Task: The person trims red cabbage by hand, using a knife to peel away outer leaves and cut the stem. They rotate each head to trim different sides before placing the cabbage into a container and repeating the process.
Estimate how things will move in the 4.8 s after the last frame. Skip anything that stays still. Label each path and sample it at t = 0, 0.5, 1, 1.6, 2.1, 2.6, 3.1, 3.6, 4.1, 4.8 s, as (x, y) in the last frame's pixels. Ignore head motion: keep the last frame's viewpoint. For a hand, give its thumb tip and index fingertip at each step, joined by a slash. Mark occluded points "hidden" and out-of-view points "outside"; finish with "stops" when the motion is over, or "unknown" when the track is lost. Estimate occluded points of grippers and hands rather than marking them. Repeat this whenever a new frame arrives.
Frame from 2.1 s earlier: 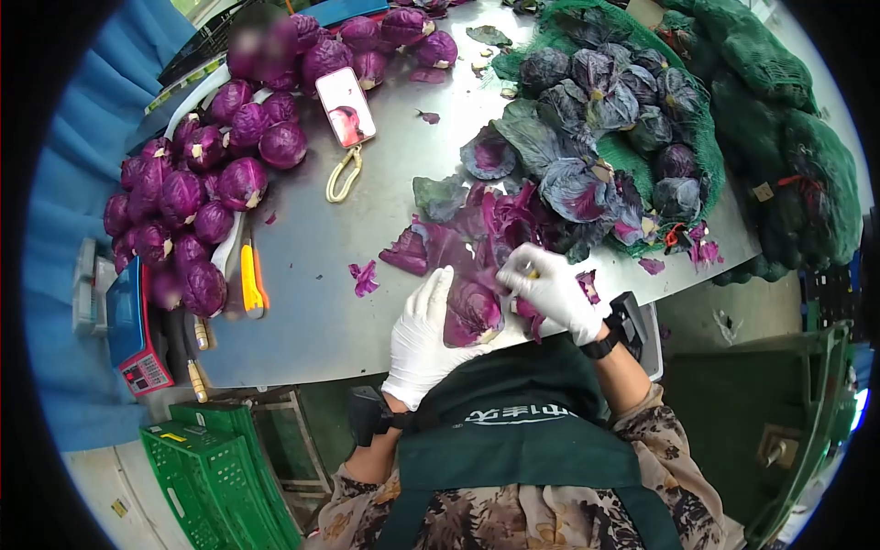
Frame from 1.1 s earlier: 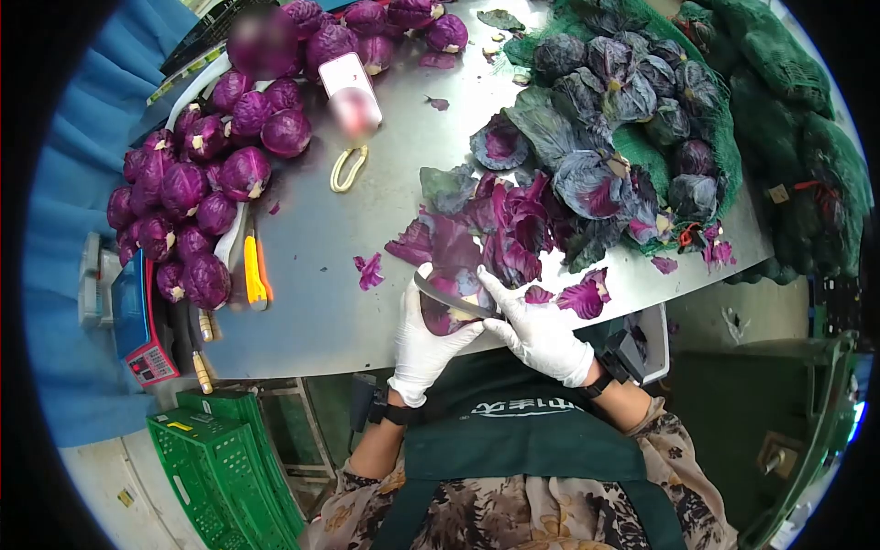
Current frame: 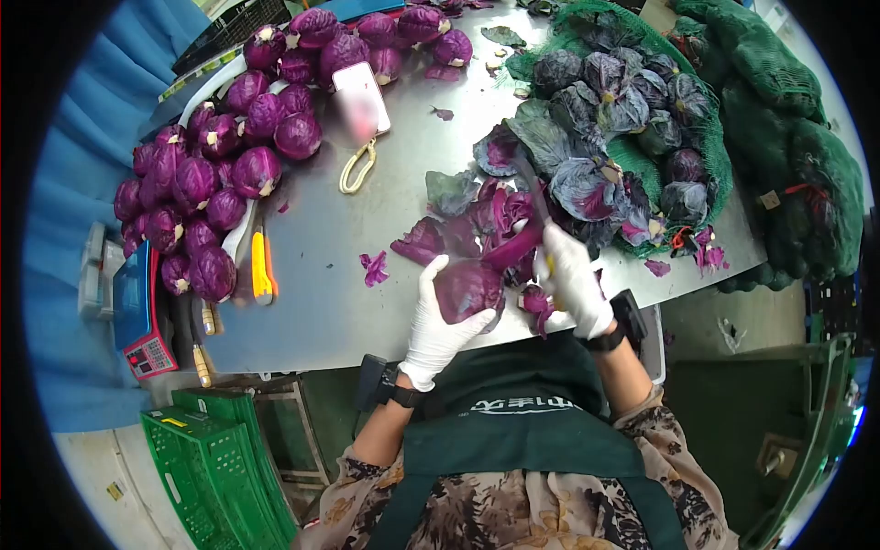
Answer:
curved knife: (536, 203) (466, 281) (480, 275) (493, 239) (541, 239) (506, 174) (358, 102) (348, 94) (353, 83) (357, 94)
red cabbage head: (469, 291) (487, 283) (495, 286) (500, 289) (498, 296) (480, 293) (466, 284) (462, 280) hidden hidden
left hand: (492, 315)/(446, 258) (513, 312)/(466, 247) (516, 318)/(470, 243) (519, 327)/(473, 247) (521, 332)/(479, 246) (496, 317)/(459, 257) (476, 306)/(447, 253) (478, 304)/(451, 248) unknown
right hand: (550, 229)/(527, 247) (492, 311)/(492, 266) (492, 313)/(505, 278) (491, 293)/(508, 241) (521, 247)/(528, 243) (516, 185)/(518, 170) (373, 115)/(375, 75) (359, 107)/(366, 69) (361, 101)/(369, 61) (370, 108)/(376, 65)

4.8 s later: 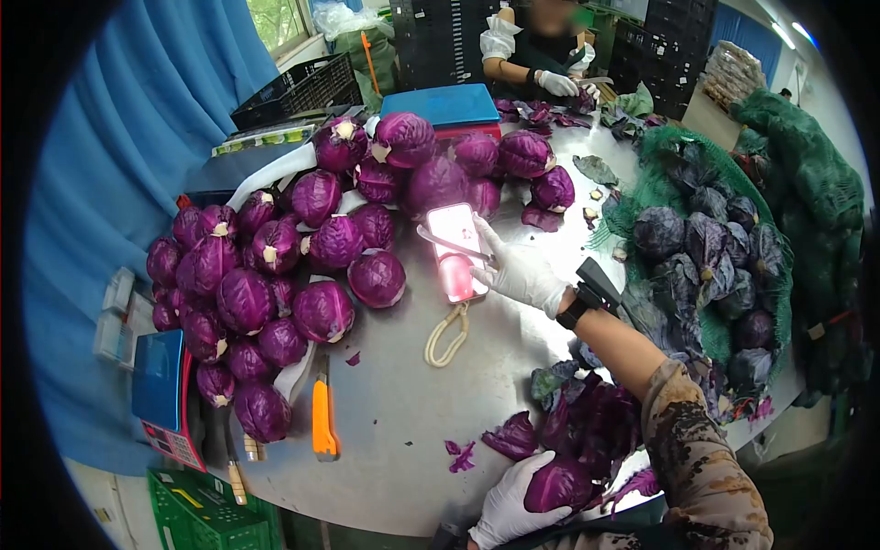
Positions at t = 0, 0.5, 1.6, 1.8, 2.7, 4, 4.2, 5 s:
curved knife: (458, 249) (475, 233) (543, 453) (553, 448) (557, 445) (586, 468) (580, 486) (587, 454)
red cabbage head: hidden (558, 485) (537, 466) (540, 467) (541, 465) (544, 475) (524, 465) (535, 492)
right hand: (473, 272)/(483, 214) (474, 258)/(488, 208) (555, 490)/(540, 441) (562, 481)/(548, 443) (561, 480)/(547, 440) (573, 502)/(588, 473) (570, 513)/(574, 502) (554, 508)/(571, 455)

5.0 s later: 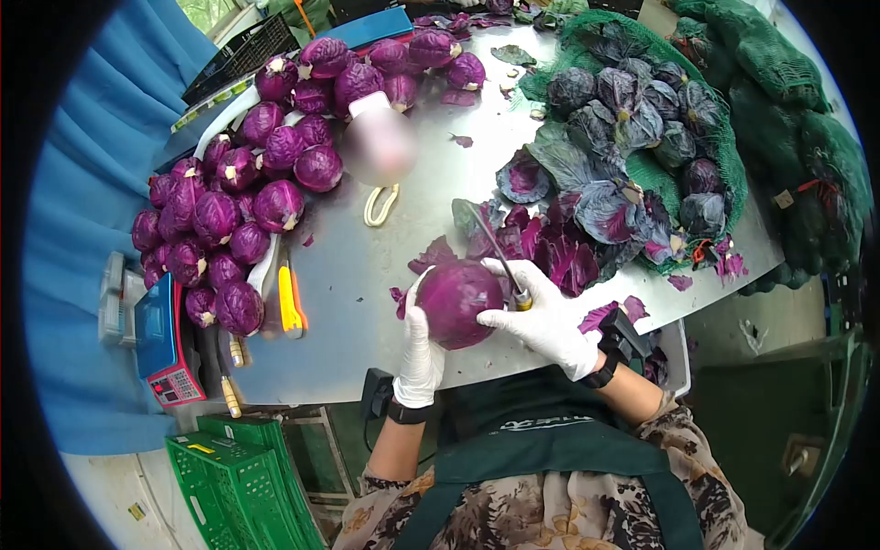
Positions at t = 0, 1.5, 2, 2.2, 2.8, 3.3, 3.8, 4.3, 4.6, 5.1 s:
curved knife: (500, 257) (545, 227) (509, 259) (511, 264) (492, 364) (486, 352) (482, 353) (504, 341) (540, 282) (663, 316)
red cabbage head: (459, 304) (456, 324) (467, 303) (460, 307) (298, 306) (184, 291) (195, 298) stops
pile of loose cabbage leaves: (560, 236) (560, 236) (560, 236) (560, 236) (560, 236) (560, 236) (560, 236) (560, 236) (560, 236) (606, 275)
left hand: (407, 303)/(430, 273) (433, 328)/(430, 288) (420, 309)/(453, 286) (424, 312)/(447, 287) (305, 312)/(269, 298) (205, 289)/(158, 286) (207, 303)/(174, 307) (193, 317)/(184, 310) (450, 236)/(435, 199) (588, 229)/(576, 175)
right hand: (481, 319)/(488, 263) (536, 265)/(536, 249) (495, 317)/(496, 274) (504, 311)/(499, 287) (518, 394)/(501, 408) (507, 387)/(496, 394) (500, 384)/(489, 393) (518, 360)/(503, 378) (542, 297)/(530, 319) (658, 337)/(646, 348)

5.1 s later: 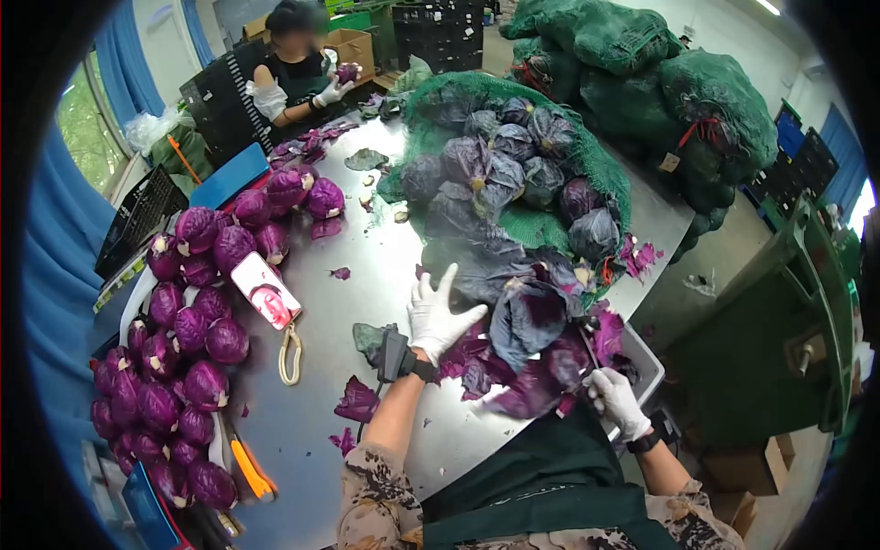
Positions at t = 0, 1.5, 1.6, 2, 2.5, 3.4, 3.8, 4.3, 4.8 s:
curved knife: (590, 351) (704, 355) (692, 334) (677, 307) (661, 279) (424, 401) (475, 361) (500, 297) (457, 339)
red cabbage head: (594, 234) (594, 234) (594, 234) (601, 227) (589, 218) (424, 426) (449, 398) stops
pile of loose cabbage leaves: (523, 337) (610, 374) (610, 380) (610, 380) (610, 380) hidden hidden hidden hidden
left hand: (482, 312)/(450, 265) (635, 429)/(653, 386) (636, 343)/(636, 321) (614, 246)/(594, 211) (600, 222)/(574, 201) (433, 434)/(418, 409) (477, 419)/(412, 386) (479, 413)/(421, 381) (475, 404)/(418, 378)
right hand: (594, 372)/(588, 385) (695, 374)/(685, 384) (685, 357)/(674, 368) (671, 330)/(663, 343) (654, 302)/(645, 311) (433, 443)/(422, 398) (454, 379)/(455, 355) (491, 308)/(500, 291) (469, 376)/(465, 360)

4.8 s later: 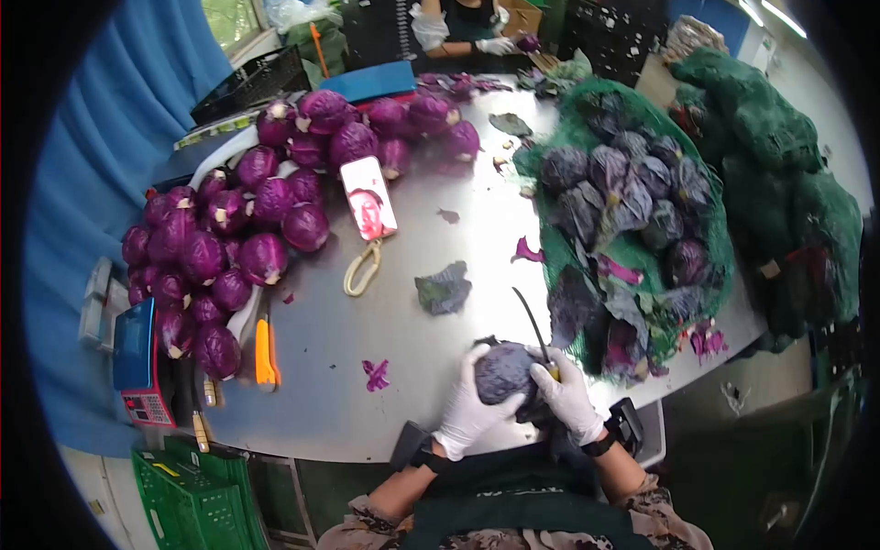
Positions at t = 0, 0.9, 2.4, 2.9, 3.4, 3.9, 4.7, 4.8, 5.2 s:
curved knife: (536, 330) (527, 404) (531, 372) (566, 374) (484, 387) (598, 345) (468, 367) (471, 348) (531, 342)
red cabbage head: (506, 375) (484, 386) (482, 385) (470, 382) (472, 382) (460, 379) (472, 373) (478, 378) (471, 390)
left hand: (521, 398)/(484, 348) (496, 404)/(459, 356) (502, 408)/(473, 351) (488, 401)/(455, 349) (493, 408)/(451, 350) (482, 403)/(440, 353) (496, 401)/(459, 345) (499, 404)/(460, 350) (485, 424)/(451, 357)
right hand: (530, 369)/(531, 353) (522, 421)/(528, 410) (523, 390)/(527, 355) (556, 385)/(550, 366) (492, 420)/(499, 368) (586, 349)/(602, 323) (493, 388)/(488, 346) (491, 375)/(487, 340) (535, 343)/(519, 343)

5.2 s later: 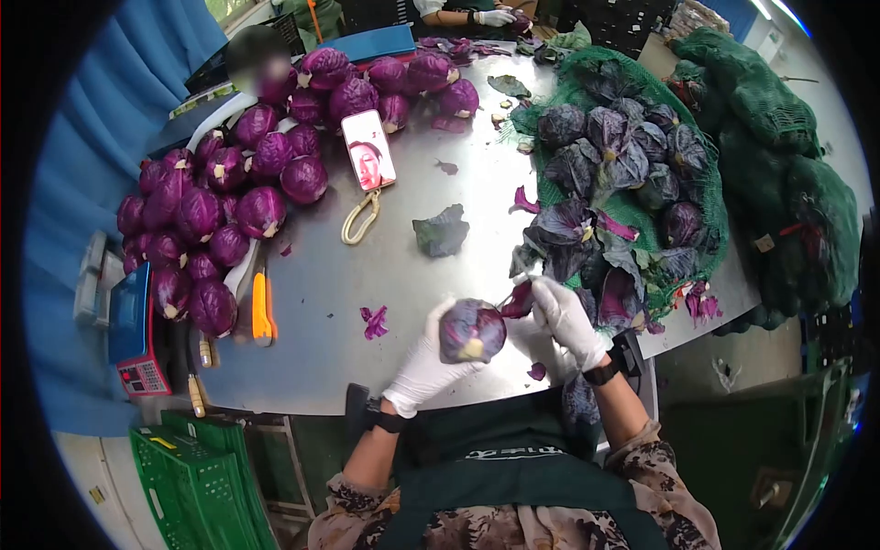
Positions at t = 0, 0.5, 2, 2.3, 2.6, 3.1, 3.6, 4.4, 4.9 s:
curved knife: (531, 285) (545, 316) (529, 333) (543, 308) (469, 320) (464, 339) (551, 294) (479, 283) (547, 281)
red cabbage head: (472, 331) (477, 330) (453, 359) (468, 343) (479, 347) (480, 348) (455, 345) (471, 342) (439, 336)
left hand: (485, 368)/(451, 300) (491, 356)/(457, 300) (471, 370)/(430, 320) (488, 370)/(449, 311) (492, 373)/(463, 310) (496, 377)/(469, 309) (474, 374)/(440, 318) (485, 370)/(460, 307) (455, 359)/(428, 309)
right hand: (535, 284)/(519, 287) (515, 333)/(536, 275) (508, 333)/(504, 324) (515, 325)/(531, 278) (485, 359)/(489, 326) (498, 355)/(496, 334) (534, 303)/(538, 290) (488, 310)/(498, 305) (532, 280)/(528, 285)

